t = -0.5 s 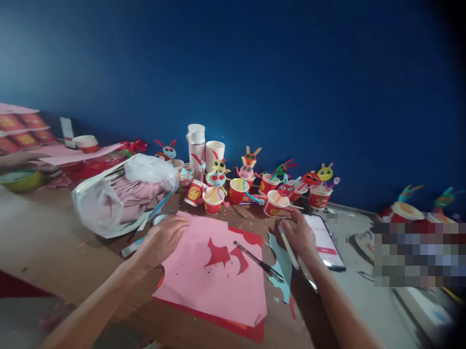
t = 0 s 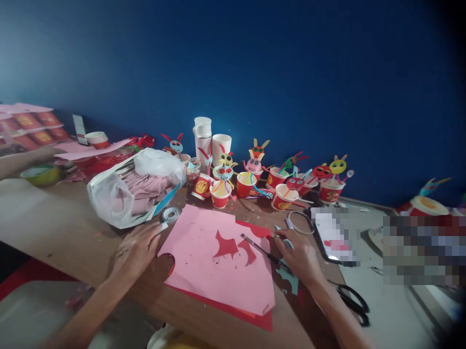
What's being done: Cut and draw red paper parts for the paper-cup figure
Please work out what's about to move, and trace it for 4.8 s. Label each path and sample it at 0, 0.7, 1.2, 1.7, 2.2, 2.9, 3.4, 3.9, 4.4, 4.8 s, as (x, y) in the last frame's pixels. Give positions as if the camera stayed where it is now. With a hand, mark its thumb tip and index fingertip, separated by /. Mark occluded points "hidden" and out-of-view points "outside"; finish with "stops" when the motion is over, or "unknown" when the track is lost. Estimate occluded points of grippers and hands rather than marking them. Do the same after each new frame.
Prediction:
white glue stick: (154, 233) (198, 233) (227, 227) (226, 232) (229, 234) (233, 236) stops
black pen: (264, 252) (255, 244) (258, 245) (256, 246) (255, 245) (255, 246) (256, 246) (256, 246) (256, 245) (258, 242)
left hand: (159, 236)/(164, 228) (205, 236)/(209, 228) (231, 229)/(237, 229) (229, 230)/(236, 219) (230, 236)/(241, 219) (235, 241)/(241, 237) (235, 239)/(241, 240) (238, 243)/(241, 242) stops
right hand: (278, 238)/(275, 234) (269, 244)/(265, 243) (263, 249)/(262, 247) (263, 248)/(261, 249) (263, 249)/(262, 249) (262, 249)/(262, 249) (262, 249)/(262, 248) (262, 249)/(262, 248) (262, 249)/(262, 248) (266, 248)/(263, 246)

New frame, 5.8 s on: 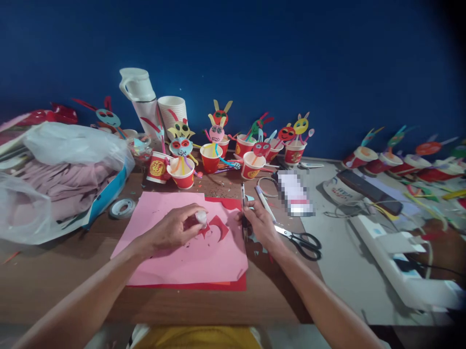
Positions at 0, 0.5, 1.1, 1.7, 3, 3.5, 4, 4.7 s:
black pen: (244, 207) (236, 218) (239, 235) (249, 242) (250, 217) (248, 221) stops
left hand: (203, 226)/(208, 222) (162, 230)/(173, 225) (241, 281)/(239, 286) (232, 278)/(232, 298) (206, 221)/(206, 207) (156, 173)/(150, 162) (164, 169)/(158, 165) (157, 177)/(152, 166)
right hand: (244, 206)/(244, 210) (239, 219)/(234, 222) (232, 263)/(222, 268) (234, 242)/(230, 272) (248, 214)/(244, 218) (244, 219)/(241, 225) (242, 221)/(241, 226) (242, 222)/(241, 231)

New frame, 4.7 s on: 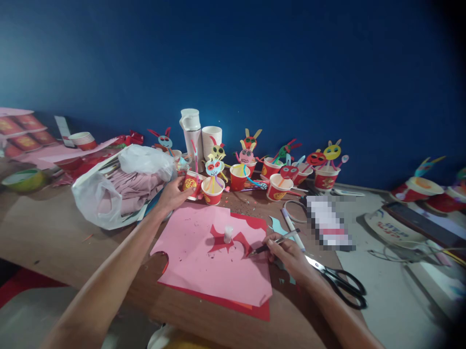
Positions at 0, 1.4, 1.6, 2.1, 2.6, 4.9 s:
black pen: (274, 242) (279, 222) hidden hidden hidden hidden
paper-cup rabbit with blue face and red ears: (191, 185) (178, 196) (178, 195) (178, 197) (175, 197) (180, 200)
paper-cup rabbit with blue face and yellow ears: (213, 191) (213, 191) (213, 191) (224, 203) (220, 200) (207, 191)
left hand: (195, 188)/(191, 178) (169, 198)/(173, 195) (169, 199)/(174, 195) (169, 201)/(175, 196) (167, 201)/(174, 195) (172, 203)/(182, 196)
right hand: (268, 240)/(266, 250) (270, 221)/(268, 230) (255, 221)/(255, 226) (237, 210)/(243, 211) (232, 205)/(237, 207) (226, 173)/(224, 171)

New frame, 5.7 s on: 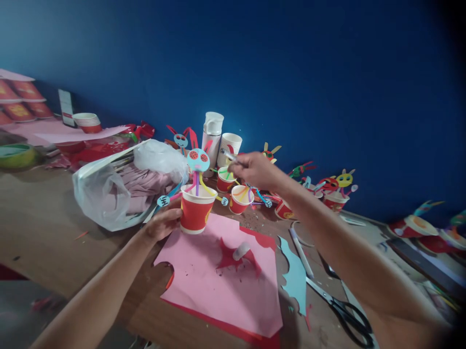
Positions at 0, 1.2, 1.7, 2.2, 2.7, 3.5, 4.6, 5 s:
black pen: (233, 158) hidden hidden hidden (306, 230) (294, 260) (269, 226) (253, 222)
paper-cup rabbit with blue face and red ears: (197, 209) (213, 190) stops
left hand: (183, 212)/(195, 203) (197, 207)/(198, 199) (197, 207)/(199, 200) (197, 209)/(199, 204) (209, 224)/(212, 225) (250, 247)/(253, 235) (246, 255)/(256, 256) (246, 253)/(257, 253)
right hand: (233, 167)/(237, 177) (228, 185)/(229, 187) (223, 182)/(224, 181) (219, 179)/(222, 181) (295, 216)/(274, 223) (291, 245)/(277, 258) (263, 229)/(261, 236) (250, 227)/(248, 233)

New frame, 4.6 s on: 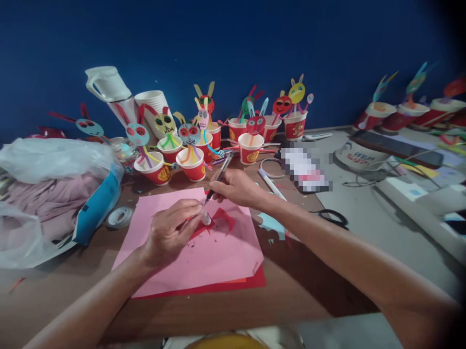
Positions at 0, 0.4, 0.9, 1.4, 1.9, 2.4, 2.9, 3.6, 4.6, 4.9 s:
black pen: (218, 178) (203, 183) (194, 180) (188, 183) (185, 184) (201, 181) (221, 193) (228, 221) (215, 245) (245, 232)
left hand: (198, 219)/(205, 215) (199, 218)/(207, 212) (192, 217)/(205, 214) (189, 219)/(206, 215) (189, 219)/(205, 215) (196, 219)/(204, 217) (194, 218)/(203, 214) (196, 220)/(203, 215) stops
right hand: (211, 184)/(213, 193) (200, 189)/(202, 196) (194, 200)/(199, 205) (196, 202)/(199, 206) (195, 203)/(197, 206) (201, 201)/(205, 205) (212, 207)/(221, 216) (216, 230)/(214, 228) (206, 239)/(203, 242) (226, 234)/(221, 234)

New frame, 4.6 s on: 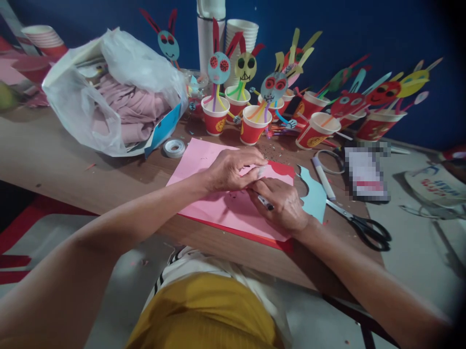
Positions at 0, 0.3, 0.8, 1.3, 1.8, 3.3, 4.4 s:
white glue stick: (256, 174) (256, 174) (260, 169) (243, 162) (248, 172) (251, 173) (247, 174)
black pen: (262, 201) (309, 198) (322, 177) (320, 177) (314, 178) (306, 182) (253, 209)
left hand: (259, 170)/(268, 169) (261, 172)/(268, 171) (256, 164)/(263, 158) (235, 160)/(244, 150) (240, 170)/(252, 161) (248, 174)/(258, 169) (240, 170)/(256, 171)
right hand: (256, 193)/(250, 194) (282, 195)/(280, 192) (308, 175)/(303, 178) (302, 176)/(296, 184) (300, 176)/(294, 186) (291, 181)/(287, 183) (251, 194)/(244, 200)

